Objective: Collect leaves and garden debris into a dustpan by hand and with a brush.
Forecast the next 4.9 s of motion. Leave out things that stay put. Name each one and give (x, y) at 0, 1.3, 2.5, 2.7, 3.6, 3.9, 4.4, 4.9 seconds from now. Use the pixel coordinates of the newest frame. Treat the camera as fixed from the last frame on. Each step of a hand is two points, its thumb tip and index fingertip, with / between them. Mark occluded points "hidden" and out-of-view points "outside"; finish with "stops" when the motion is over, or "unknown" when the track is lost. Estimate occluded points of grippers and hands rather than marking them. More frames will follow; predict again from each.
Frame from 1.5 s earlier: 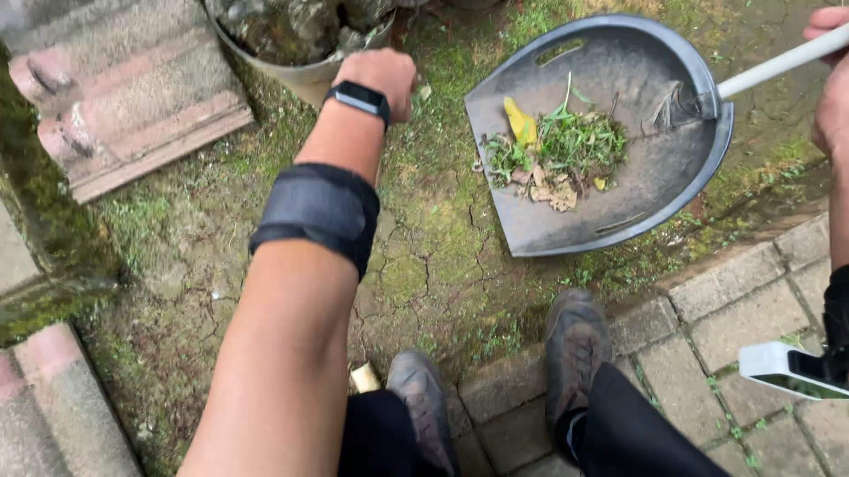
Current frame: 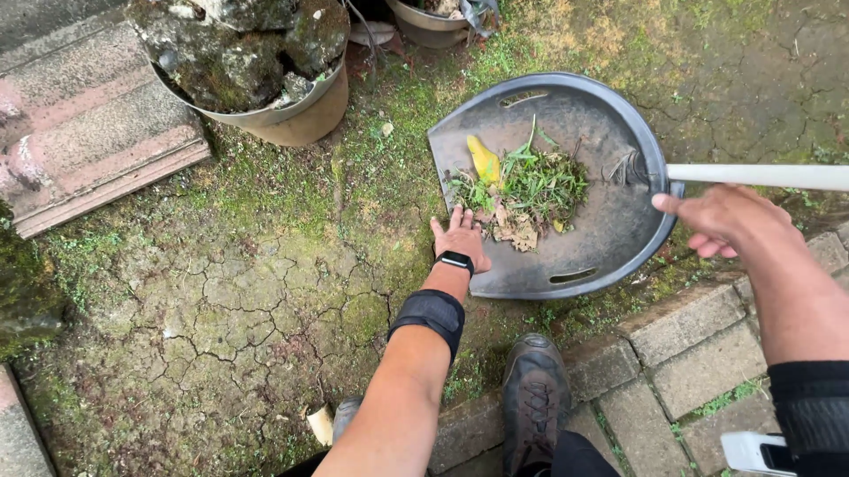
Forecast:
left hand: (483, 263)/(475, 223) (392, 193)/(378, 193) (443, 179)/(425, 177) (398, 183)/(373, 193) (412, 173)/(408, 183) (418, 180)/(417, 172) (519, 184)/(506, 188) (452, 194)/(451, 189)
right hand: (656, 194)/(683, 218) (518, 102)/(495, 71) (516, 137)/(496, 88) (516, 137)/(498, 88) (515, 140)/(501, 98) stops

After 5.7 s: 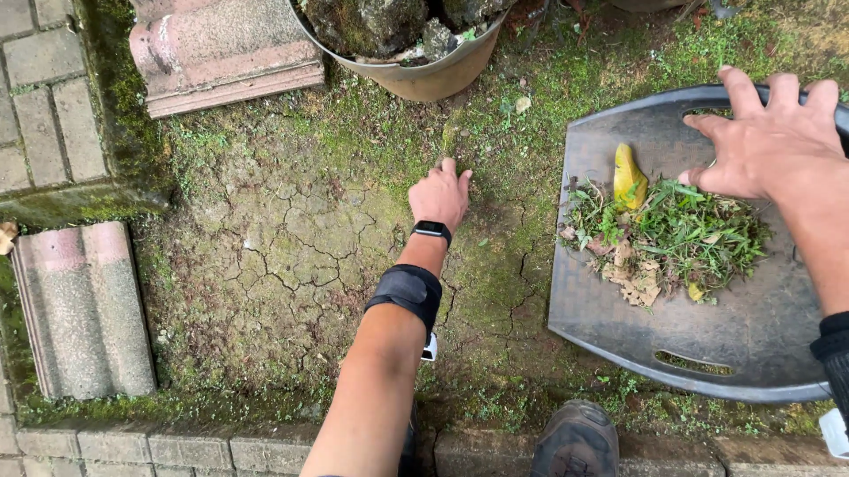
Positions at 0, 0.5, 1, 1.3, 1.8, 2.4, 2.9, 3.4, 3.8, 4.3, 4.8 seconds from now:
left hand: (467, 170)/(446, 170) (497, 192)/(479, 196) (603, 226)/(640, 188) (599, 233)/(608, 229) (394, 119)/(371, 130) (479, 151)/(457, 125) (483, 137)/(482, 136) (502, 100)/(471, 107) (484, 101)/(469, 111) (488, 116)/(482, 115) (517, 115)/(493, 122)
right hand: (687, 184)/(697, 121) (683, 183)/(692, 120) (687, 191)/(699, 126) (670, 165)/(688, 92) (677, 130)/(673, 85) (746, 69)/(710, 46) (716, 92)/(697, 43) (690, 112)/(690, 52) stops

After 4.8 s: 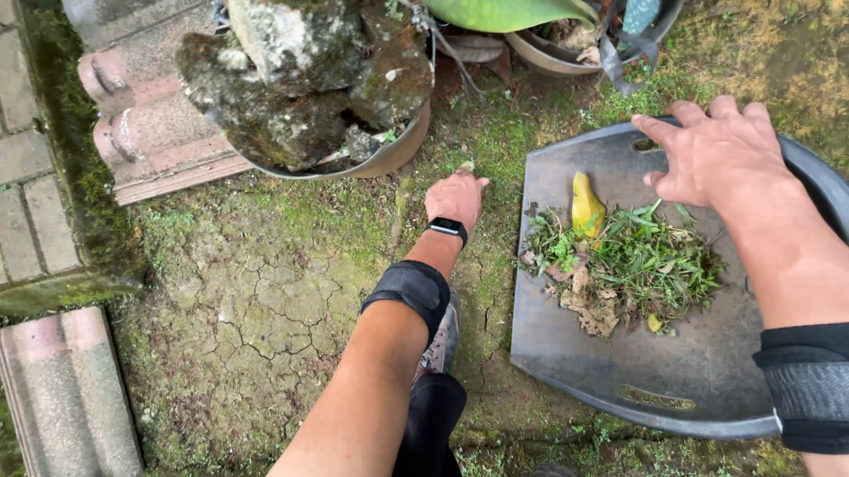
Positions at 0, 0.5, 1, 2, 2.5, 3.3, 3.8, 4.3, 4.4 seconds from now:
left hand: (485, 179)/(463, 186) (555, 192)/(543, 196) (575, 271)/(596, 251) (446, 178)/(441, 177) (465, 166)/(463, 163) (610, 218)/(598, 215) (521, 219)/(519, 211) (440, 184)/(414, 206) (439, 182)/(420, 203)
right hand: (653, 181)/(642, 117) (646, 188)/(638, 120) (641, 186)/(633, 114) (659, 181)/(654, 110) (657, 187)/(650, 116) (651, 190)/(641, 119) (647, 189)/(639, 112) (658, 180)/(657, 97) (657, 183)/(656, 100)

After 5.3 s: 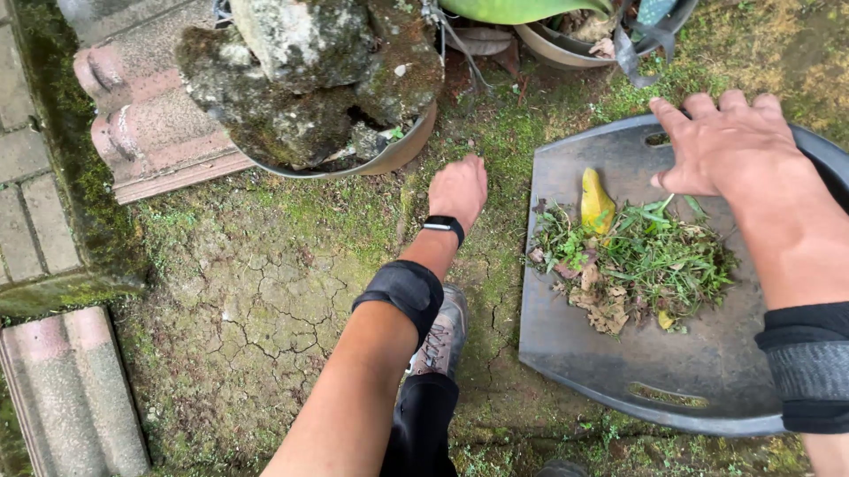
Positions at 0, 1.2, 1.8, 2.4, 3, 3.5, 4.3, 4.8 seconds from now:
left hand: (482, 162)/(473, 170) (588, 291)/(586, 273) (537, 238)/(532, 221) (384, 203)/(374, 215) (402, 195)/(396, 201) (459, 186)/(439, 192) (467, 179)/(461, 185) (619, 256)/(617, 246)
right hand: (658, 184)/(660, 100) (645, 174)/(653, 91) (650, 184)/(646, 108) (662, 181)/(657, 105) (639, 190)/(637, 106) (633, 191)/(630, 112) (631, 196)/(628, 117) (633, 198)/(630, 114)

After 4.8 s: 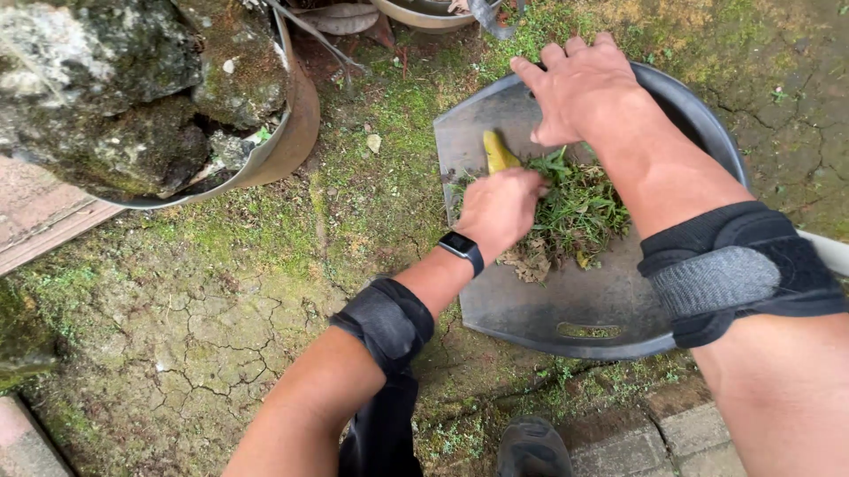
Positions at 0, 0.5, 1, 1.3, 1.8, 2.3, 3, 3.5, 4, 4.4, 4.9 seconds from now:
left hand: (538, 197)/(535, 188) (441, 196)/(437, 184) (407, 198)/(385, 190) (395, 182)/(390, 182) (406, 185)/(400, 186) (408, 182)/(402, 184) (426, 181)/(414, 186) (490, 181)/(477, 183) (497, 196)/(485, 185) (413, 138)/(387, 135) (414, 87)/(405, 94)
right hand: (541, 138)/(519, 56) (542, 135)/(522, 55) (547, 135)/(528, 54) (541, 138)/(523, 59) (539, 141)/(519, 62) (539, 139)/(516, 63) (536, 141)/(515, 65) (533, 145)/(512, 63) (526, 150)/(505, 65) (529, 153)/(510, 69) (575, 106)/(520, 85)

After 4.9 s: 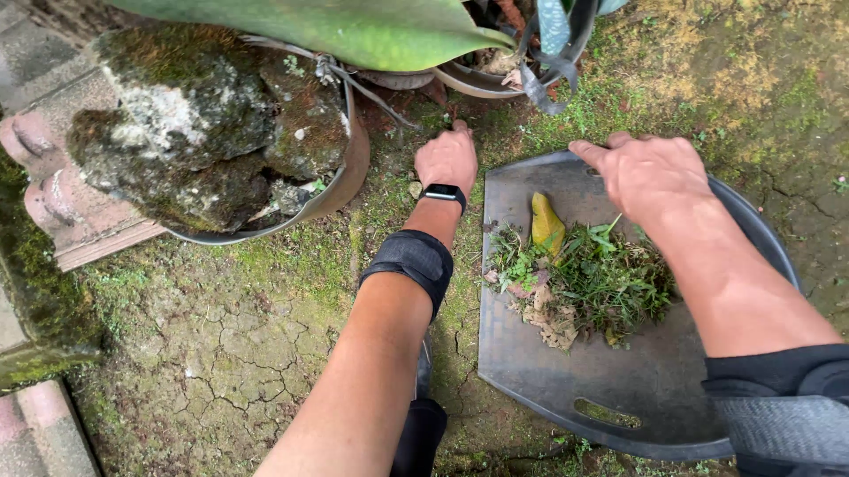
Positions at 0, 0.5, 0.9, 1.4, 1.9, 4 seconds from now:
left hand: (468, 132)/(458, 137) (525, 150)/(515, 156) (544, 137)/(526, 139) (595, 205)/(598, 200) (579, 166)/(558, 157) outside
right hand: (628, 170)/(573, 143) (714, 191)/(650, 162) (714, 201)/(649, 162) (702, 193)/(650, 157) (750, 180)/(688, 138) (700, 215)/(696, 169)

